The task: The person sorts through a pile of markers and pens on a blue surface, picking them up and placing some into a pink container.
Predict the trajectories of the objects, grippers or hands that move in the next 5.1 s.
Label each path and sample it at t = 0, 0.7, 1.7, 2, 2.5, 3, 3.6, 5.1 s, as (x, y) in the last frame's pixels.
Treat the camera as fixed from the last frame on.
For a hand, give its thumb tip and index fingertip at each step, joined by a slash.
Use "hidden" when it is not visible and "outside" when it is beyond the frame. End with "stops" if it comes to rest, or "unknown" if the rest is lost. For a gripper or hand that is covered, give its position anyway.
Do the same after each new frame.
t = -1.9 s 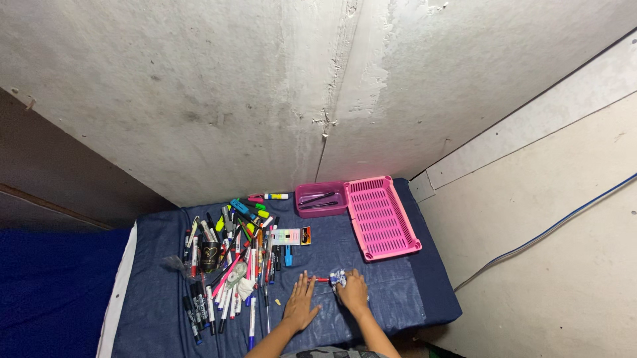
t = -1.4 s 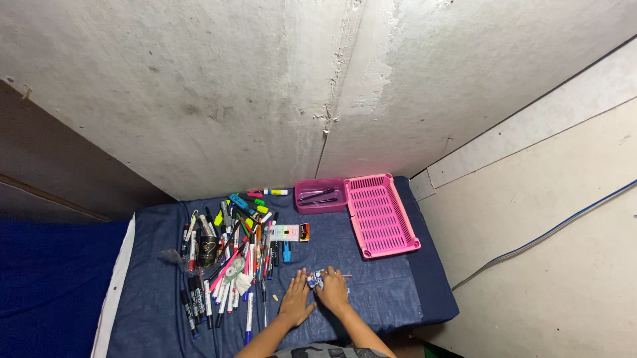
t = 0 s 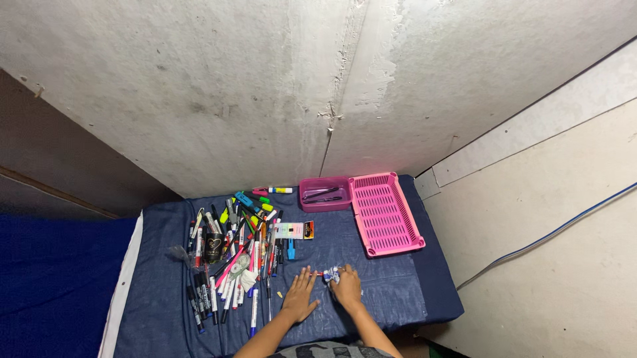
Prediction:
red pen: (321, 273) (329, 274) (318, 273) (317, 274) (317, 273) (330, 275) (353, 275) (352, 276)

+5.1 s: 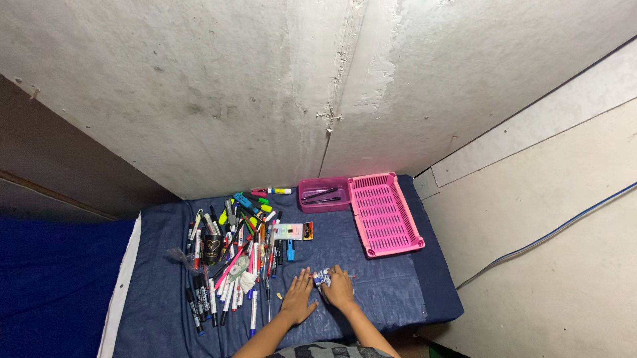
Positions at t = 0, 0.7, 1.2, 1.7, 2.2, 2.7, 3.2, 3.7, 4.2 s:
blue and white patterned cloth: (321, 277) (328, 276) (343, 274) (322, 278) (342, 275) (340, 273) (335, 274) (340, 274) (323, 280)
red pen: (351, 276) (319, 275) (329, 276) (351, 277) (329, 276) (326, 280) (324, 279) (326, 277) (350, 276)
left hand: (318, 304)/(312, 272) (319, 304)/(314, 271) (319, 304)/(314, 271) (319, 304)/(313, 272) (310, 288)/(317, 272) (315, 284)/(315, 277) (315, 281)/(321, 274) (314, 281)/(321, 275) (310, 281)/(318, 278)
right hand: (323, 285)/(327, 272) (329, 282)/(333, 271) (344, 279)/(350, 271) (323, 285)/(327, 273) (342, 279)/(348, 269) (339, 279)/(346, 270) (335, 279)/(342, 269) (340, 279)/(346, 269) (324, 286)/(328, 275)

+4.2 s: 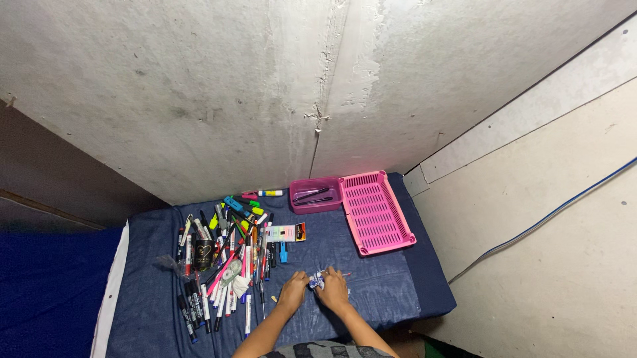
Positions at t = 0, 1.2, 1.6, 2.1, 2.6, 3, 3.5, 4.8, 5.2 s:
blue and white patterned cloth: (317, 280) (330, 281) (325, 279) (335, 275) (327, 278) (322, 280) (334, 277) (315, 284) (337, 276)
red pen: (343, 275) (318, 279) (315, 278) (321, 278) (315, 280) (312, 281) (320, 280) (344, 276) (322, 281)
right hand: (318, 287)/(322, 276) (333, 291)/(333, 277) (327, 286)/(328, 273) (337, 280)/(339, 270) (329, 285)/(330, 274) (326, 286)/(327, 275) (336, 282)/(338, 271) (318, 290)/(319, 281) (336, 279)/(342, 271)

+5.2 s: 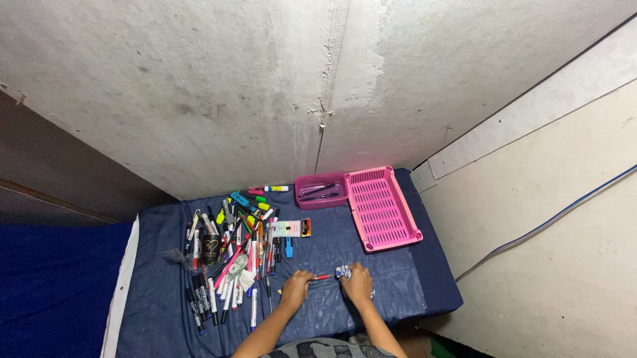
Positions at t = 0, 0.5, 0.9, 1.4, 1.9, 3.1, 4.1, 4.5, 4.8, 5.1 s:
blue and white patterned cloth: (342, 271) (324, 279) (339, 273) (327, 276) (329, 277) (327, 274) (337, 273) (320, 277) (335, 273) (338, 273)
red pen: (327, 276) (315, 279) (325, 277) (316, 278) (319, 278) (317, 277) (323, 276) (348, 271) (323, 275) (324, 276)
right hand: (342, 275)/(348, 267) (324, 284)/(328, 273) (340, 278)/(345, 269) (328, 282)/(332, 271) (330, 281)/(334, 271) (327, 280)/(331, 272) (336, 277)/(341, 268) (321, 283)/(324, 273) (333, 279)/(339, 268) (337, 277)/(343, 267)

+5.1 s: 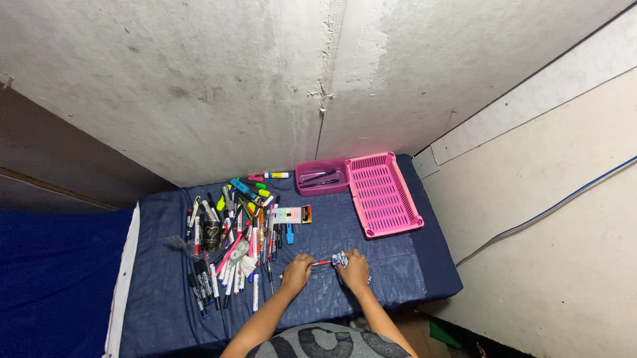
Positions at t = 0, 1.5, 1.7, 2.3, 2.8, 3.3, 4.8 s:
blue and white patterned cloth: (339, 260) (337, 257) (319, 260) (330, 256) (327, 253) (327, 253) (341, 252)
red pen: (325, 263) (326, 259) (349, 256) (320, 258) hidden hidden (329, 253)
left hand: (310, 266)/(315, 262) (318, 286)/(315, 259) (321, 287)/(315, 261) (315, 260)/(318, 257) (311, 262)/(318, 253) (308, 276)/(318, 252) (309, 276)/(316, 251)
right hand: (339, 264)/(345, 254) (337, 261)/(342, 252) (320, 266)/(324, 255) (331, 262)/(336, 252) (328, 258)/(331, 249) (328, 260)/(332, 248) (341, 256)/(347, 246)

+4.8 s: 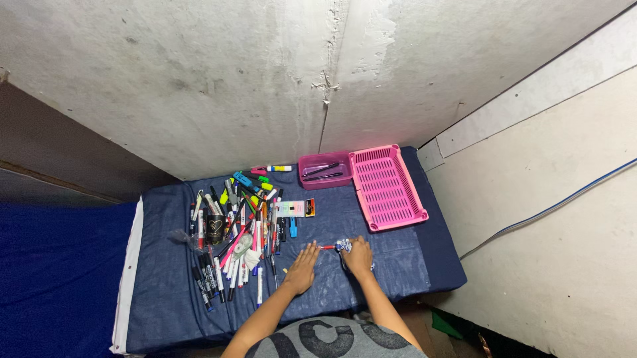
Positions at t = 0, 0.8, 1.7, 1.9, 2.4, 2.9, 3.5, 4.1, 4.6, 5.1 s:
blue and white patterned cloth: (343, 246) (330, 249) (344, 247) (344, 247) (337, 247) (327, 250) (342, 247) (347, 246) (324, 250) (341, 245)
red pen: (330, 247) (321, 248) (332, 248) (331, 249) (326, 249) (354, 246) (330, 249) (333, 249) (354, 247) (329, 249)
right hand: (343, 250)/(349, 240) (330, 257)/(334, 245) (344, 252)/(350, 243) (344, 252)/(350, 242) (336, 252)/(343, 243) (326, 255)/(332, 245) (342, 250)/(349, 242) (346, 249)/(352, 243) (323, 256)/(328, 245) (340, 249)/(346, 241)

